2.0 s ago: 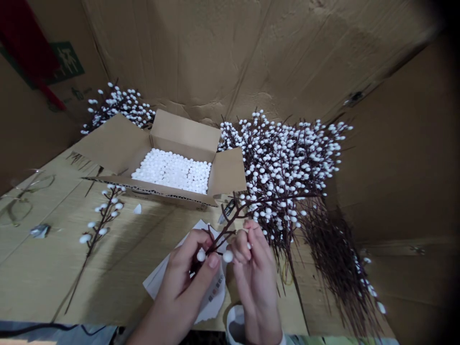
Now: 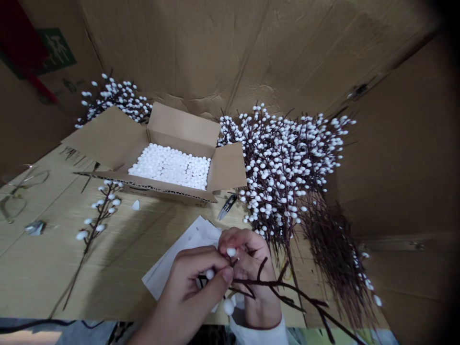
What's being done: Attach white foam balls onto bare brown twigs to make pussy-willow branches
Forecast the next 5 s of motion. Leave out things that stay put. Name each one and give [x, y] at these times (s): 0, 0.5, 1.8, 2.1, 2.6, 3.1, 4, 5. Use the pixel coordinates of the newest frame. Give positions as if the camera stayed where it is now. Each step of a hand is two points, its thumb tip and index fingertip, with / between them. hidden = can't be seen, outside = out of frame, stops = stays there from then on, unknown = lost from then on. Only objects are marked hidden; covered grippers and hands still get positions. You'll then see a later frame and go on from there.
brown branching twig: [262, 284] [261, 288] [260, 294] [259, 293] [257, 307] [211, 286] [213, 273] [221, 270]
white foam ball: [231, 252] [233, 254] [234, 266] [233, 266] [228, 269] [186, 256] [187, 248] [196, 246]
white foam ball: hidden hidden hidden hidden hidden hidden [205, 211] [200, 246]
left hand: [231, 265]/[232, 293] [231, 268]/[228, 300] [229, 273]/[222, 306] [228, 270]/[224, 303] [221, 277]/[227, 307] [183, 268]/[193, 282] [184, 254]/[188, 282] [193, 251]/[197, 278]
right hand: [228, 248]/[230, 248] [233, 253]/[231, 255] [231, 263]/[232, 265] [232, 263]/[232, 263] [239, 258]/[227, 230] [190, 165]/[182, 166] [200, 218]/[206, 201] [199, 250]/[197, 242]

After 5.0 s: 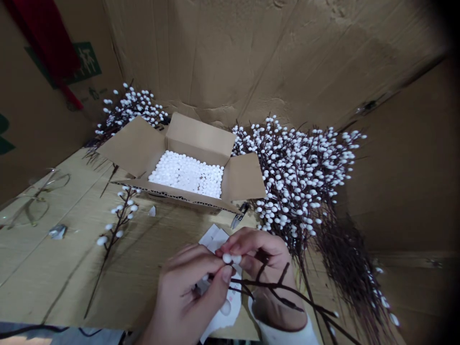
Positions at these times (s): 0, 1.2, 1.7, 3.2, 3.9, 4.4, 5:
brown branching twig: [255, 284] [255, 295] [257, 296] [225, 261] [184, 244] [192, 241] [197, 234]
white foam ball: [226, 258] hidden hidden [202, 259] [165, 252] [173, 249] [179, 239]
white foam ball: [236, 259] [228, 266] [228, 266] [211, 257] [171, 246] [178, 243] [184, 234]
left hand: [225, 262]/[231, 291] [224, 268]/[234, 293] [223, 272]/[229, 298] [223, 272]/[213, 250] [195, 253]/[180, 244] [201, 247]/[184, 227] [205, 234]/[189, 224]
right hand: [235, 262]/[235, 255] [234, 277]/[232, 271] [234, 278]/[235, 273] [227, 263]/[230, 247] [204, 188]/[201, 182] [198, 186]/[198, 178] [245, 172]/[241, 172]

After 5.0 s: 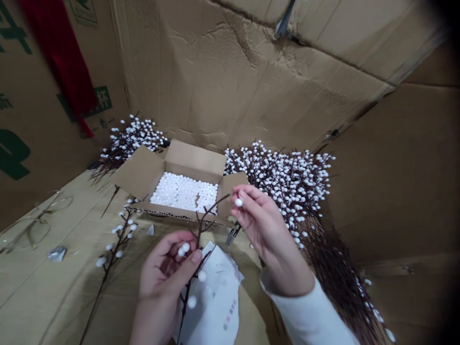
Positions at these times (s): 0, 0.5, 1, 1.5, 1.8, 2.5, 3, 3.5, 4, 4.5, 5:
brown branching twig: [197, 247] [210, 254] [215, 260] [219, 266] [219, 267] [220, 270] [202, 263] [196, 263] [207, 266] [211, 273] [220, 278]
white foam ball: [181, 252] [195, 258] [193, 270] [195, 277] [196, 279] [196, 276] hidden hidden hidden hidden hidden
white foam ball: [185, 247] [199, 254] [199, 264] [202, 271] [203, 273] [203, 272] [191, 262] hidden hidden hidden hidden
white foam ball: [239, 202] [236, 228] [232, 260] [232, 266] [230, 268] [228, 273] [206, 271] [197, 279] [205, 287] [206, 294] [214, 299]
white foam ball: hidden hidden hidden hidden hidden hidden hidden hidden hidden [198, 187] [252, 238]
left hand: [203, 246]/[189, 238] [216, 258]/[198, 242] [215, 266]/[179, 264] [208, 269]/[182, 275] [211, 270]/[184, 280] [220, 272]/[191, 273] [205, 260]/[208, 264] [197, 253]/[203, 274] [205, 259]/[211, 283] [203, 265]/[210, 283] [222, 269]/[219, 294]
right hand: [234, 193]/[232, 193] [218, 256]/[219, 251] [229, 265]/[236, 260] [228, 271]/[234, 268] [229, 271]/[233, 268] [226, 276]/[226, 273] [242, 187]/[234, 183] [195, 205]/[195, 200] [190, 202]/[187, 200] [196, 191]/[191, 188] [258, 241]/[249, 231]

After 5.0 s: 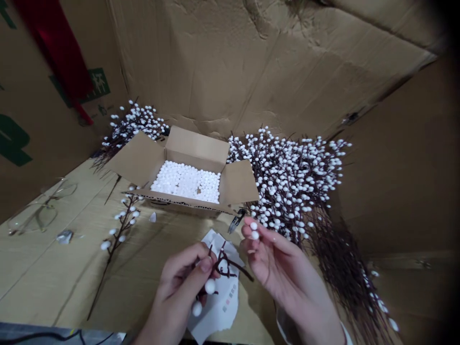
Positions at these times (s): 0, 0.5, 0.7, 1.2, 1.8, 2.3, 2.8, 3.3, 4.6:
brown branching twig: [217, 265] [246, 292] [246, 286] [249, 299] [246, 296] [244, 290] [241, 286] [239, 286] [235, 279]
white foam ball: [210, 286] [236, 312] [236, 307] [235, 318] hidden hidden hidden hidden hidden
white foam ball: [253, 226] [251, 257] [252, 261] [254, 273] [253, 269] [249, 264] [245, 261] [244, 262] [235, 263]
left hand: [218, 257]/[216, 281] [237, 275]/[235, 302] [241, 271]/[244, 280] [244, 280]/[246, 293] [241, 281]/[245, 298] [244, 272]/[233, 307] [240, 270]/[224, 308] [237, 270]/[236, 308] [233, 267]/[221, 299]
right hand: [259, 229]/[250, 220] [261, 238]/[249, 275] [260, 240]/[246, 271] [251, 252]/[249, 278] [248, 248]/[246, 273] [242, 244]/[248, 265] [242, 239]/[241, 264] [238, 245]/[242, 261] [227, 250]/[236, 256]

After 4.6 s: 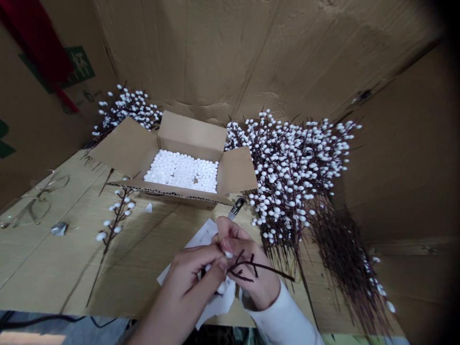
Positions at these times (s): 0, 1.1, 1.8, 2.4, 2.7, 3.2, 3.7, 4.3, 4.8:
brown branching twig: [229, 269] [208, 246] [208, 242] [205, 241] [204, 240] [202, 238] [166, 241] [138, 237] [141, 237]
white foam ball: [229, 254] [195, 235] [193, 235] [190, 239] [188, 237] [187, 235] [152, 225] [116, 227] [120, 226]
white foam ball: hidden [243, 234] [232, 240] [228, 241] [224, 241] [220, 242] [186, 219] [155, 219] [157, 219]
left hand: [227, 257]/[214, 289] [209, 254]/[198, 245] [213, 246]/[204, 243] [209, 244]/[206, 252] [206, 244]/[205, 251] [204, 243]/[200, 243] [182, 228]/[166, 227] [152, 229]/[136, 232] [155, 227]/[140, 228]
right hand: [220, 241]/[231, 246] [240, 217]/[231, 210] [228, 243]/[232, 233] [221, 242]/[231, 239] [218, 247]/[230, 243] [214, 248]/[223, 241] [233, 199]/[224, 191] [188, 181]/[191, 177] [190, 175]/[189, 172]

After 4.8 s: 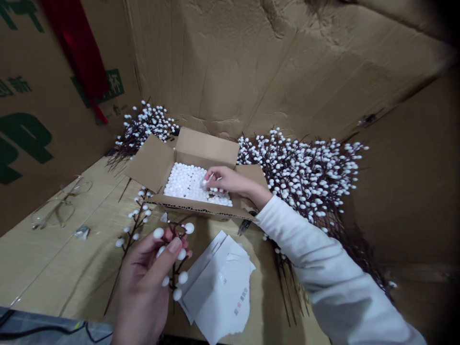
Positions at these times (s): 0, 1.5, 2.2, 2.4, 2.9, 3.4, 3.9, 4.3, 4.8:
brown branching twig: [175, 244] [224, 252] [233, 255] [236, 254] [236, 254] [239, 261] [248, 271] [249, 271] [241, 262]
white foam ball: [158, 233] [207, 248] [215, 254] [220, 252] [221, 247] [222, 264] [234, 286] [234, 285] [222, 280]
white foam ball: [189, 228] hidden hidden hidden hidden hidden [260, 258] [260, 257] [247, 250]
white foam ball: [204, 182] [283, 262] [261, 264] [271, 264] [275, 265] [270, 275] [273, 277] [270, 273] [261, 268]
white foam ball: hidden hidden hidden [270, 277] [291, 272] [302, 297] [304, 296] [298, 287] [287, 272]
left hand: [189, 236]/[172, 236] [238, 260]/[223, 256] [244, 259]/[236, 263] [245, 258]/[235, 257] [254, 259]/[233, 252] [243, 261]/[244, 267] [244, 267]/[257, 276] [243, 264]/[255, 274] [233, 266]/[246, 271]
right hand: [206, 186]/[206, 183] [281, 236]/[275, 258] [267, 260]/[258, 260] [280, 262]/[270, 262] [279, 260]/[273, 267] [274, 280]/[277, 279] [277, 279]/[278, 285] [270, 271]/[273, 276] [261, 265]/[268, 274]

